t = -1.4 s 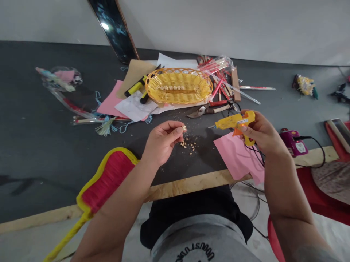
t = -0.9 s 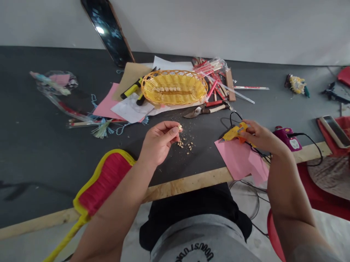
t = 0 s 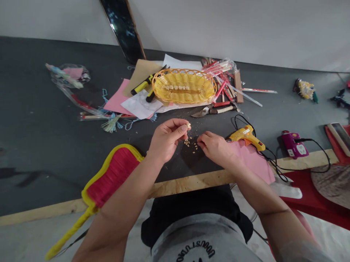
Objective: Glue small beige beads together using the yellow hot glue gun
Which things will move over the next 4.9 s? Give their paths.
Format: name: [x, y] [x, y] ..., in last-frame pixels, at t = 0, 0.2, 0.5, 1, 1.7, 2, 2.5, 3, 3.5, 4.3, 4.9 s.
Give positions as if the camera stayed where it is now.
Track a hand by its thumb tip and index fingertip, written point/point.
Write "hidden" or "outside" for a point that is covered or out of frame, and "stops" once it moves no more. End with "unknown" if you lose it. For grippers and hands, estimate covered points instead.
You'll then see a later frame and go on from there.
small beige bead cluster: [189, 126] [193, 129] [196, 132] [196, 133] [197, 134] [197, 134] [200, 138] stops
left hand: [192, 127]/[188, 124] [195, 130]/[191, 126] [199, 134]/[195, 130] [199, 136]/[196, 132] [200, 136]/[194, 133] [200, 136]/[194, 133] [199, 135]/[196, 128] [201, 137]/[200, 138] [201, 137]/[198, 138] stops
right hand: [200, 142]/[198, 145] [204, 133]/[202, 135] [201, 133]/[198, 136] [200, 135]/[199, 137] [201, 137]/[201, 140] [202, 136]/[201, 139] [197, 142]/[196, 136] [198, 141]/[197, 135] [196, 142]/[197, 132] [202, 138]/[198, 137] [202, 138]/[197, 138]

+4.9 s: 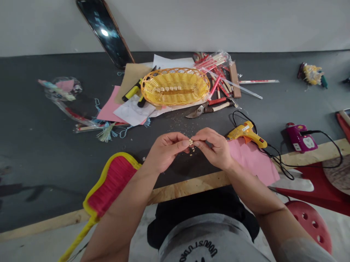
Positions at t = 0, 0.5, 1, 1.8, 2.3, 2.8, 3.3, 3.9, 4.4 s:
right hand: [195, 142]/[189, 142] [190, 148]/[186, 138] [192, 143]/[190, 140] [191, 146]/[188, 142] stops

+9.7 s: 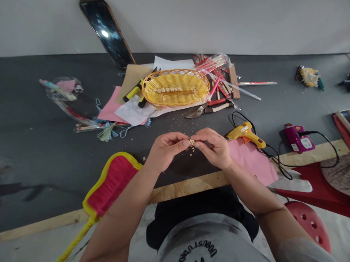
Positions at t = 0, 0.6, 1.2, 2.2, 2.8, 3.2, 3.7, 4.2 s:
small beige bead cluster: [192, 142] [192, 142] [193, 142] [189, 83] [183, 89] [182, 88] [186, 89] [186, 89]
left hand: [192, 143]/[190, 141] [192, 142]/[191, 144] [194, 143]/[192, 142] [182, 130]/[180, 126] [184, 133]/[183, 131] [184, 134]/[184, 131] [182, 131]/[175, 127] [174, 125]/[178, 135]
right hand: [194, 143]/[190, 141] [192, 146]/[187, 139] [191, 145]/[187, 138] [192, 84]/[188, 84] [186, 90]/[183, 88] [187, 89]/[183, 88] [198, 80]/[192, 73] [259, 140]/[256, 132]

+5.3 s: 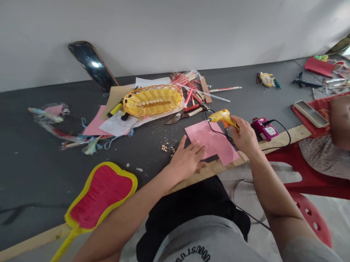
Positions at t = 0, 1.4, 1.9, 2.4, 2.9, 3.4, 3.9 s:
yellow hot glue gun: [223, 117] [216, 123] [222, 121] [218, 125] stops
left hand: [208, 163]/[208, 150] [203, 132]/[202, 134] [199, 129]/[201, 131] [190, 133]/[188, 140] [188, 153]/[187, 161] [184, 156]/[182, 162] [173, 152]/[170, 149]
right hand: [231, 127]/[229, 119] [222, 133]/[225, 121] [228, 130]/[229, 119] [229, 120]/[225, 116] [222, 110]/[220, 111] [234, 105]/[230, 104] [167, 148]/[161, 149]

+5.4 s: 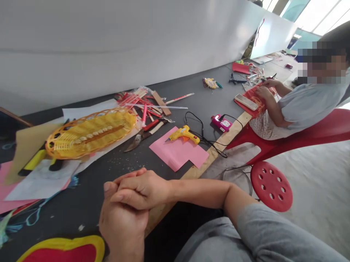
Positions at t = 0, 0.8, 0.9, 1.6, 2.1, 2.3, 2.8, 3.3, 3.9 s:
left hand: [109, 179]/[133, 179] [125, 190]/[119, 195] [127, 189]/[126, 193] [153, 206]/[159, 191] [100, 206]/[97, 194] [117, 194]/[118, 183] [119, 173]/[127, 168] [112, 170]/[120, 167] [203, 174]/[192, 156]
right hand: [106, 203]/[119, 202] [131, 183]/[141, 179] [134, 181]/[138, 179] [169, 162]/[175, 172] [211, 184]/[199, 169] [180, 171]/[175, 167] [141, 176]/[141, 179] [141, 169]/[136, 176] [148, 143]/[142, 150]

